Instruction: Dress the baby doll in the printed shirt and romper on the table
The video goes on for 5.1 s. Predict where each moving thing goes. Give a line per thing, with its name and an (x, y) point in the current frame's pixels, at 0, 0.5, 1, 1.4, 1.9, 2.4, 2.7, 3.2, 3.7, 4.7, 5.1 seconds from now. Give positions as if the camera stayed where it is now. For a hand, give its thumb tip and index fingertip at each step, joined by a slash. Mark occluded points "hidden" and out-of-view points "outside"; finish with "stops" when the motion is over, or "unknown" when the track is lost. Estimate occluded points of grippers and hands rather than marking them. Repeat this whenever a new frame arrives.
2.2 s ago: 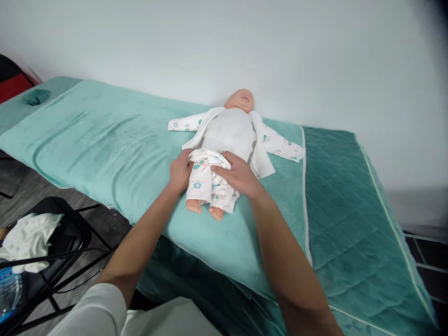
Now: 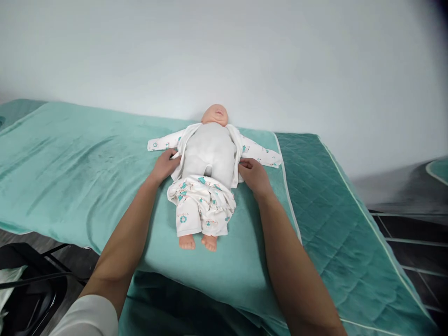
white printed baby shirt: (237, 153) (244, 155) (249, 158) (246, 152) stops
white printed romper pants: (202, 203) (202, 203) (202, 203) (202, 203) (202, 203) (200, 214) (198, 216) (199, 211) (202, 201) (208, 194) (206, 192)
left hand: (182, 158)/(177, 159) (159, 154)/(151, 148) (154, 166)/(153, 154) (183, 169)/(185, 170) (185, 166)/(184, 168) (188, 193)/(189, 190) (186, 202)/(190, 196) (188, 196)/(181, 192) (189, 186)/(181, 176) (184, 162)/(179, 163) (185, 159)/(181, 159)
right hand: (234, 165)/(238, 163) (252, 156)/(257, 157) (268, 166)/(267, 163) (232, 174)/(230, 175) (234, 175)/(235, 180) (207, 198)/(212, 200) (202, 217)/(208, 208) (204, 203)/(211, 199) (211, 186)/(214, 180) (235, 169)/(237, 170) (234, 164)/(237, 163)

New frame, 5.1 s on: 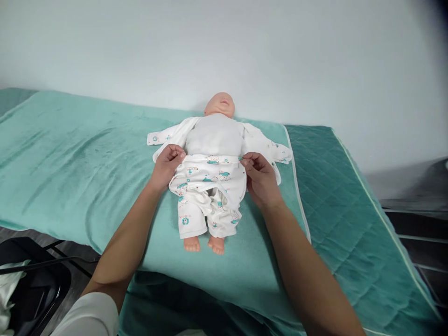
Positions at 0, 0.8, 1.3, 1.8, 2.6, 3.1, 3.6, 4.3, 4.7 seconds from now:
left hand: (187, 154)/(182, 154) (187, 168)/(187, 164) (187, 173)/(185, 167) (186, 148)/(181, 147) (199, 157)/(199, 153) (195, 156)/(196, 151) (199, 153)/(196, 152) (200, 151)/(199, 146) (200, 137)/(194, 138)
right hand: (241, 160)/(244, 159) (235, 184)/(239, 177) (240, 169)/(241, 160) (241, 157)/(240, 156) (232, 165)/(238, 155) (236, 161)/(240, 155) (237, 157)/(238, 155) (236, 161)/(238, 153) (228, 148)/(235, 153)

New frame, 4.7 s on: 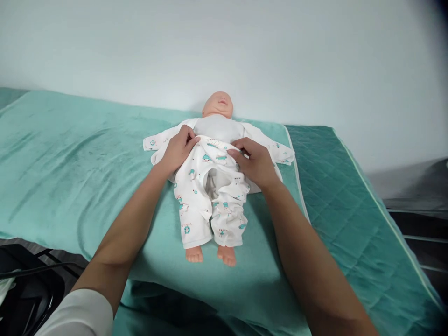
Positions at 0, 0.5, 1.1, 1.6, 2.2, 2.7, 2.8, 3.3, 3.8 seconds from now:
white printed romper pants: (211, 188) (214, 182) (217, 178) (213, 179) (214, 180) (219, 176) stops
left hand: (199, 139)/(193, 140) (204, 127)/(199, 129) (203, 118)/(202, 118) (201, 131)/(208, 122) (190, 152)/(195, 145) (196, 151)/(198, 144) (196, 148)/(199, 144) (198, 144)/(205, 141) (199, 149)/(204, 145)
right hand: (228, 150)/(236, 156) (229, 131)/(235, 137) (232, 122)/(237, 127) unknown

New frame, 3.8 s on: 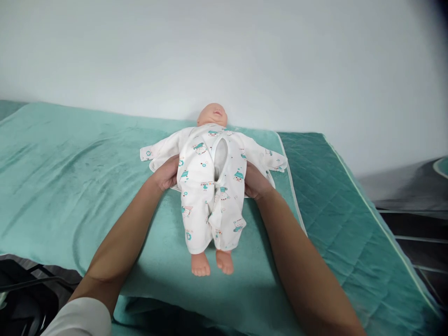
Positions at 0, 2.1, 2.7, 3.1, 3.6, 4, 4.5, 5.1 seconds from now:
white printed romper pants: (213, 186) (207, 191) (208, 191) (211, 196) (212, 198) (210, 190) (208, 186) (207, 186)
left hand: (195, 159)/(200, 154) (193, 157)/(194, 155) (187, 141)/(190, 139) (197, 137)/(197, 138) (196, 130)/(192, 134) (195, 136)/(202, 133) (180, 170)/(185, 158) (171, 164)/(177, 151)
right hand: (225, 165)/(225, 161) (232, 160)/(227, 158) (245, 150)/(243, 147) (231, 140)/(231, 141) (227, 132)/(231, 139) (230, 136)/(224, 135) (204, 230)/(201, 220) (192, 251)/(190, 258)

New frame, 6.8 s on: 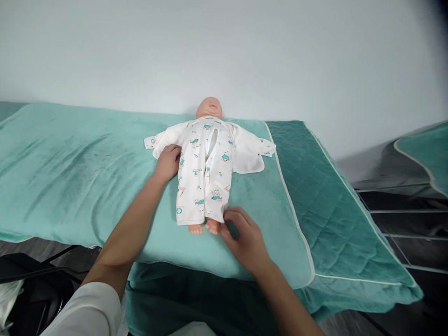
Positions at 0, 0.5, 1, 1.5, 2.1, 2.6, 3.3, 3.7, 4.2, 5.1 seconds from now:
white printed baby shirt: (247, 149) (247, 149) (247, 149) (247, 149) (247, 149) (247, 149) (250, 149) (248, 148) (228, 147) (226, 148)
white printed romper pants: (205, 170) (206, 171) (206, 171) (211, 168) (208, 165) (214, 168) (212, 190) stops
left hand: (180, 156)/(185, 155) (181, 155)/(186, 155) (191, 166)/(195, 164) (197, 174)/(200, 166) (195, 165)/(197, 154) (188, 179)/(187, 184) (174, 162)/(178, 162) (165, 160)/(167, 156) (161, 157)/(157, 153) (219, 160)/(214, 165)
right hand: (225, 222)/(222, 223) (223, 227)/(223, 223) (237, 193)/(231, 186) (228, 176)/(224, 172) (214, 180)/(211, 174) (222, 181)/(220, 177) (257, 163)/(260, 159) (252, 147)/(258, 149) (228, 153)/(226, 157) (226, 157)/(225, 138)

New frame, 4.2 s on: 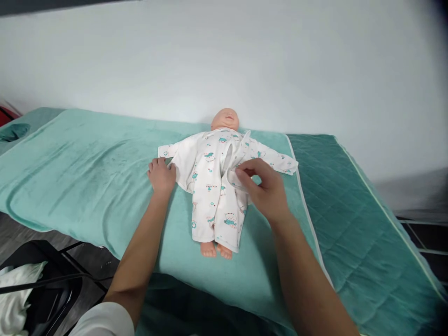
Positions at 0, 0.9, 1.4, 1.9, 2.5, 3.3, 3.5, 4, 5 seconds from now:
white printed baby shirt: (242, 162) (240, 164) (237, 166) (237, 172) (237, 170) (237, 172) (237, 172) (236, 173) (236, 162)
left hand: (172, 166)/(169, 161) (230, 177)/(225, 181) (219, 136)/(226, 132) (223, 129)/(223, 131) (226, 127)/(228, 129) (230, 132)/(231, 129) (227, 133)/(231, 130) (221, 134)/(231, 132) (217, 139)/(229, 133)
right hand: (240, 172)/(238, 175) (238, 174)/(238, 153) (252, 147)/(249, 142) (238, 133)/(239, 138) (231, 129)/(229, 130) (226, 141)/(228, 133) (224, 140)/(228, 132) (226, 146)/(229, 139) (228, 155)/(228, 143)

